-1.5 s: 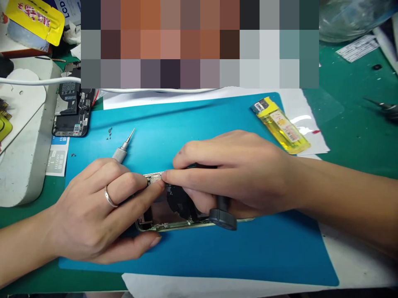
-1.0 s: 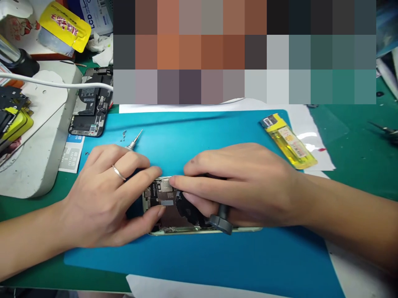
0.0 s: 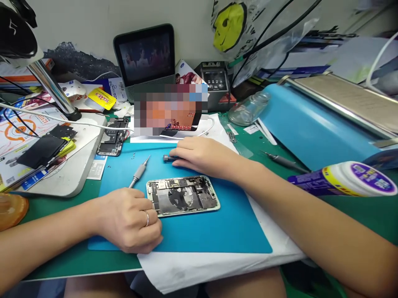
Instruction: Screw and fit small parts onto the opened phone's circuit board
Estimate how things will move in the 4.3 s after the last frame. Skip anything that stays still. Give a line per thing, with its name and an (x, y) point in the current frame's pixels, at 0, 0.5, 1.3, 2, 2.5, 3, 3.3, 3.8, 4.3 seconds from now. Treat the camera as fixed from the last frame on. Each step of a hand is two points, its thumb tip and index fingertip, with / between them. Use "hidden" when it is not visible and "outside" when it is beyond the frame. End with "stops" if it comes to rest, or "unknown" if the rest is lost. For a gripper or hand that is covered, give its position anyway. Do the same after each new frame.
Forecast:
dark grey precision screwdriver: (170, 158) (171, 161) (178, 156) (187, 171) (173, 167) (167, 177) (170, 177) (168, 177) hidden
silver precision screwdriver: (139, 172) (141, 171) (143, 171) (153, 159) hidden hidden hidden hidden hidden
left hand: (163, 233)/(151, 231) (145, 173)/(146, 167) (146, 174)/(148, 170) (169, 212)/(169, 178) (169, 230)/(171, 177) (168, 231)/(172, 175) (167, 229)/(173, 176) (167, 230)/(172, 172) (167, 230)/(173, 175)
right hand: (172, 163)/(172, 158) (176, 160)/(171, 159) (181, 159)/(174, 159) (189, 174)/(187, 165) (181, 173)/(170, 152) (178, 186)/(167, 172) (179, 185)/(166, 178) (168, 187)/(161, 185) unknown

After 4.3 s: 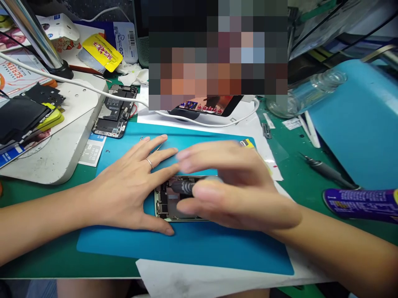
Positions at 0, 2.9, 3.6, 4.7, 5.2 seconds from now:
dark grey precision screwdriver: hidden (190, 183) (206, 165) (243, 131) (243, 127)
left hand: (171, 235)/(186, 171) (177, 206)/(178, 178) (169, 186)/(169, 183) (180, 184)/(176, 176) (175, 175)/(175, 175)

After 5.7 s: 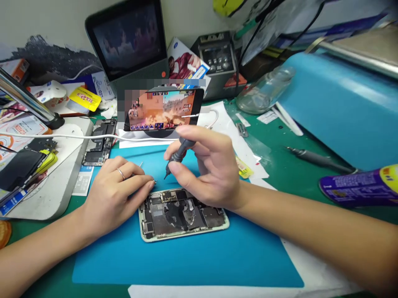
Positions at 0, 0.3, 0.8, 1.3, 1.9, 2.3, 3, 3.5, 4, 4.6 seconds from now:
small metal cover plate: (154, 183) (150, 182) (156, 194) (161, 195) (164, 196) (164, 196) (164, 196) (164, 197) (163, 198) (158, 198)
left hand: (149, 181)/(152, 181) (145, 180)/(149, 181) (152, 196)/(157, 188) (157, 200)/(161, 194) (160, 203)/(164, 195) (159, 203)/(164, 195) (160, 203)/(163, 195) (157, 205)/(164, 196) (157, 202)/(164, 197) (156, 199)/(164, 192)
right hand: (174, 165)/(179, 132) (172, 172)/(176, 137) (185, 183)/(170, 186) (176, 202)/(181, 202) (178, 200)/(184, 204) (177, 202)/(182, 206) (178, 201)/(182, 206) (177, 201)/(187, 206) (176, 202)/(180, 207) (177, 201)/(176, 205)

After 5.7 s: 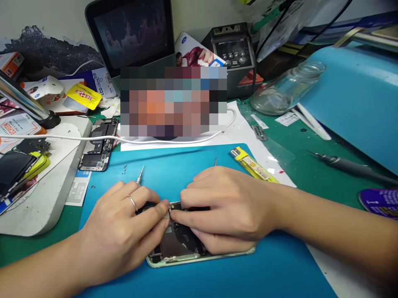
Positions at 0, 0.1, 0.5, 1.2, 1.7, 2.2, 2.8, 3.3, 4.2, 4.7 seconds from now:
silver precision screwdriver: (139, 179) (139, 179) (139, 179) (139, 179) (140, 185) stops
right hand: (190, 223)/(190, 221) (190, 222)/(190, 222) (192, 220)/(193, 222) (190, 220)/(194, 224) (191, 222)/(200, 225) (191, 221)/(200, 223) (174, 222)/(183, 204) (177, 220)/(184, 209) (186, 214)/(192, 219) (187, 214)/(193, 220)

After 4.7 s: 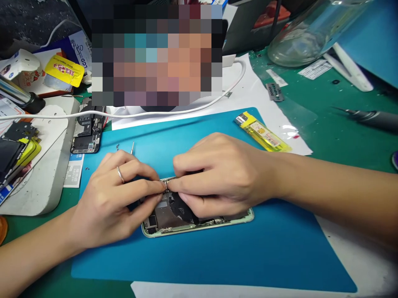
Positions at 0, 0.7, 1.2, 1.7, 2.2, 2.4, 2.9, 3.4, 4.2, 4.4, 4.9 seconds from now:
left hand: (158, 191)/(167, 189) (161, 191)/(165, 192) (158, 195)/(168, 190) (160, 197)/(167, 192) (160, 196)/(168, 191) (159, 197)/(166, 192) (159, 197)/(166, 192) (157, 196)/(165, 193) (159, 198)/(165, 192) stops
right hand: (179, 189)/(187, 194) (181, 193)/(193, 196) (182, 194)/(195, 197) (181, 194)/(193, 197) stops

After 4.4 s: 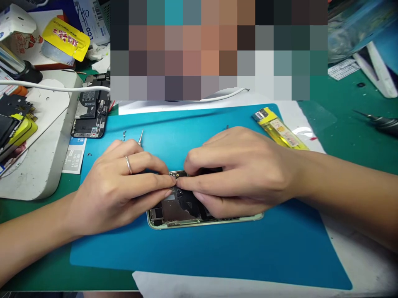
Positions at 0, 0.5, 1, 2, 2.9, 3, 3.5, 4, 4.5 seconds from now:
right hand: (195, 187)/(201, 191) (195, 186)/(201, 191) (195, 187)/(207, 192) (194, 184)/(203, 191) (195, 185)/(206, 190) (195, 185)/(206, 190) (193, 184)/(209, 190) (193, 182)/(212, 188) (198, 176)/(199, 185)

